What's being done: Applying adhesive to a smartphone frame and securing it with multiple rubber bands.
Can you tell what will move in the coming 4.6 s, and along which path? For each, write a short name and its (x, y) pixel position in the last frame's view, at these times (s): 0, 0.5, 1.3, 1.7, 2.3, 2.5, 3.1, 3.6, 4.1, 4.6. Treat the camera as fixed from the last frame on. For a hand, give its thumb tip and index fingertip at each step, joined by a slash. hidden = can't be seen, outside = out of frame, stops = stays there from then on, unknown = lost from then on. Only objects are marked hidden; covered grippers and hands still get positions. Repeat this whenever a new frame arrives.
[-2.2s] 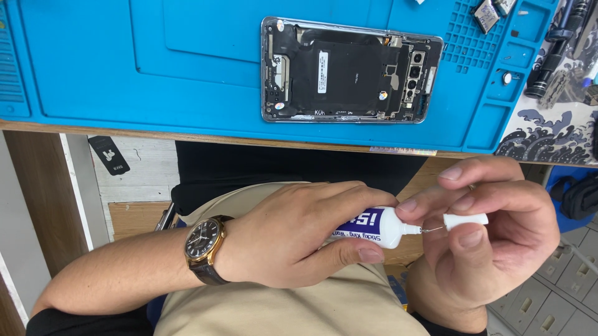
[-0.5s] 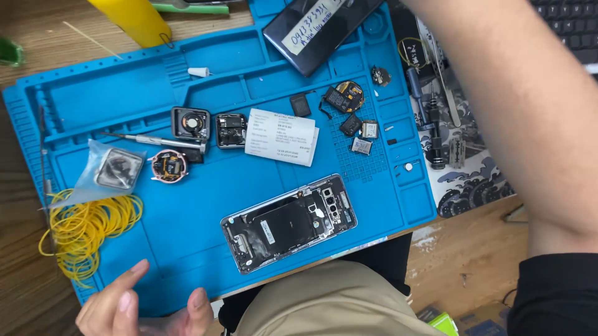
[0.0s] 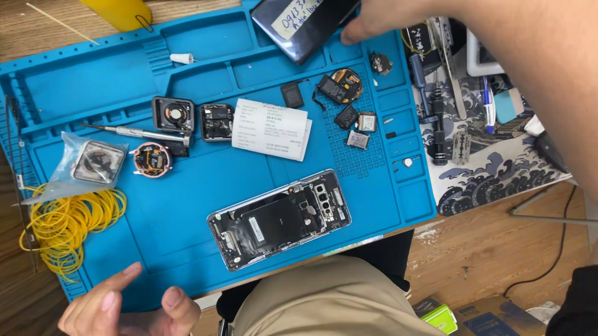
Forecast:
dark phone back cover with tape label: (316, 132) (315, 247) (281, 315) (97, 296) (203, 212) (166, 210) (300, 315) (335, 328) (324, 276) (310, 256)
left hand: (168, 292)/(109, 293) outside/(217, 326) outside/(258, 295) outside/(142, 270) (135, 272)/(220, 211) (100, 291)/(173, 217) (290, 329)/(267, 287) (299, 325)/(289, 280) (310, 286)/(304, 257) (303, 260)/(308, 240)

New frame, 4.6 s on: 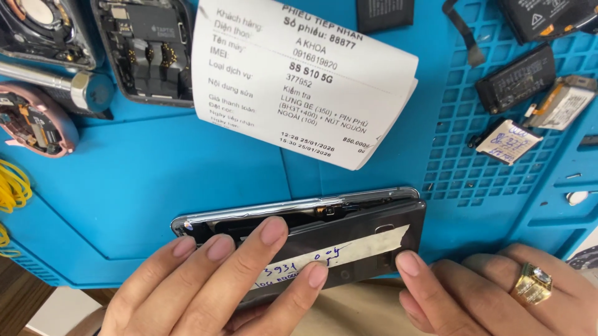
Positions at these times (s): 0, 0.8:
right hand: (411, 309)/(402, 265) (394, 311)/(394, 267)

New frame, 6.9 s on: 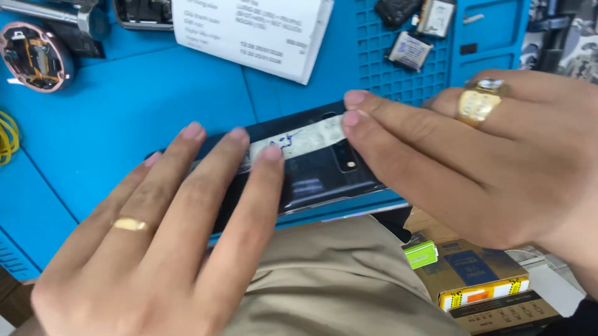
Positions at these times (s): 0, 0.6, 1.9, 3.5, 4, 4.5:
silver-framed smartphone: (285, 177) outside outside (283, 301) (319, 282) outside
left hand: (275, 167)/(297, 138) outside outside (242, 315)/(337, 281) (292, 309)/(354, 226) outside/(405, 292)
right hand: (396, 163)/(362, 128) outside (555, 309)/(525, 294) unknown

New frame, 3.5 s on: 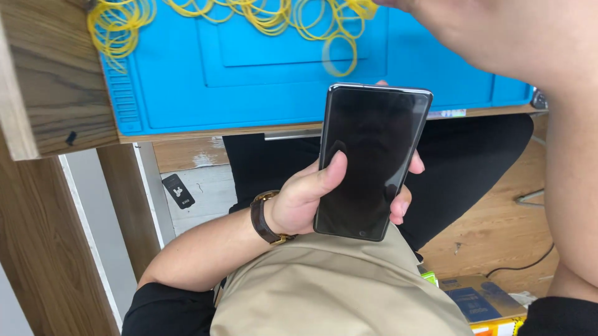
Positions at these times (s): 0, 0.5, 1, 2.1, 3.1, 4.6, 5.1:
silver-framed smartphone: (369, 161) (393, 162) (436, 218) (457, 190) (498, 244) (425, 227) (291, 190)
yellow rubber band: hidden (508, 50) hidden (500, 147) (546, 249) (446, 206) (289, 159)
left hand: (342, 156)/(412, 153) (381, 161)/(417, 128) (423, 225)/(462, 190) (425, 155)/(490, 192) (482, 248)/(530, 227) (411, 231)/(430, 190) (266, 187)/(296, 149)

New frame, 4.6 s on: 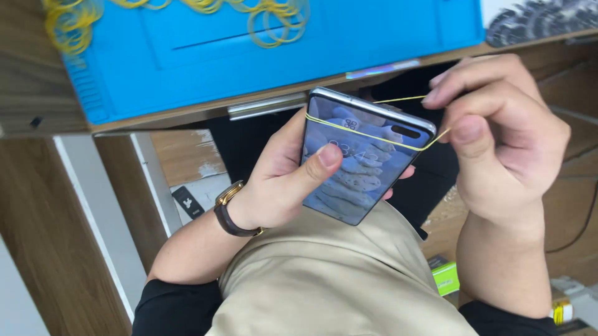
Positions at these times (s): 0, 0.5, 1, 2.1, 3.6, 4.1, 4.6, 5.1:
silver-framed smartphone: (360, 157) (243, 149) (293, 148) (342, 129) (394, 47) (400, 125) outside outside
yellow rubber band: (383, 138) (236, 118) (292, 115) (339, 92) (376, 125) (261, 99) (153, 74) (184, 52)
yellow rubber band: hidden hidden hidden (455, 92) (457, 118) (383, 127) (109, 11) (161, 23)
left hand: (336, 155)/(368, 125) (216, 145)/(246, 111) (245, 114)/(314, 106) (316, 102)/(351, 88) (351, 90)/(382, 54) (344, 134)/(352, 123) (96, 37)/(96, 13) (161, 49)/(122, 24)

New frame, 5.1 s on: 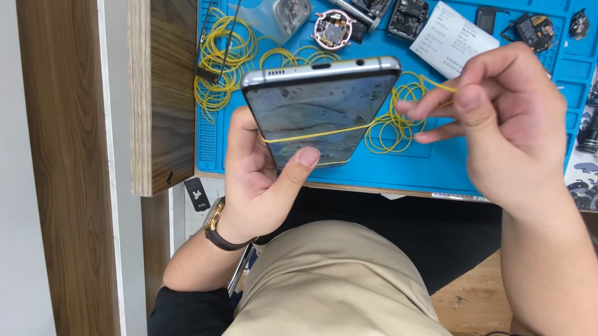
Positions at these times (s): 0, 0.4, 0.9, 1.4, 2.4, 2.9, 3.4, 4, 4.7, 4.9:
silver-framed smartphone: (320, 112) (337, 150) (322, 173) (478, 303) (287, 200) (328, 168) (370, 186) (294, 261) (237, 132) (283, 124)
dark phone back cover with tape label: hidden hidden hidden (480, 302) hidden hidden (365, 177) (294, 267) hidden hidden
yellow rubber band: (329, 164) hidden hidden hidden (316, 228) hidden hidden (328, 182) (327, 166) (338, 158)
yellow rubber band: (318, 133) (326, 165) hidden hidden (315, 219) hidden hidden (346, 207) (293, 156) (324, 148)
yellow rubber band: (439, 86) (407, 106) (388, 124) (351, 154) (293, 203) (333, 179) (373, 170) (327, 250) (253, 139) (304, 132)
yellow rubber band: hidden hidden hidden hidden hidden (433, 113) (451, 124) (326, 247) (230, 134) (301, 126)
left hand: (309, 154)/(283, 124) (285, 173)/(304, 142) (288, 187)/(309, 160) (450, 291)/(463, 287) (289, 212)/(289, 186) (300, 179)/(302, 149) (336, 190)/(345, 164) (323, 242)/(340, 216) (209, 146)/(176, 113) (255, 146)/(216, 113)
right hand: (458, 89)/(459, 91) (372, 151)/(355, 123) (354, 160)/(339, 148) outside/(487, 276) (408, 159)/(410, 164) (452, 113)/(458, 114) (413, 183)/(400, 137) (376, 196)/(351, 187) (408, 123)/(407, 118) (410, 115)/(410, 119)

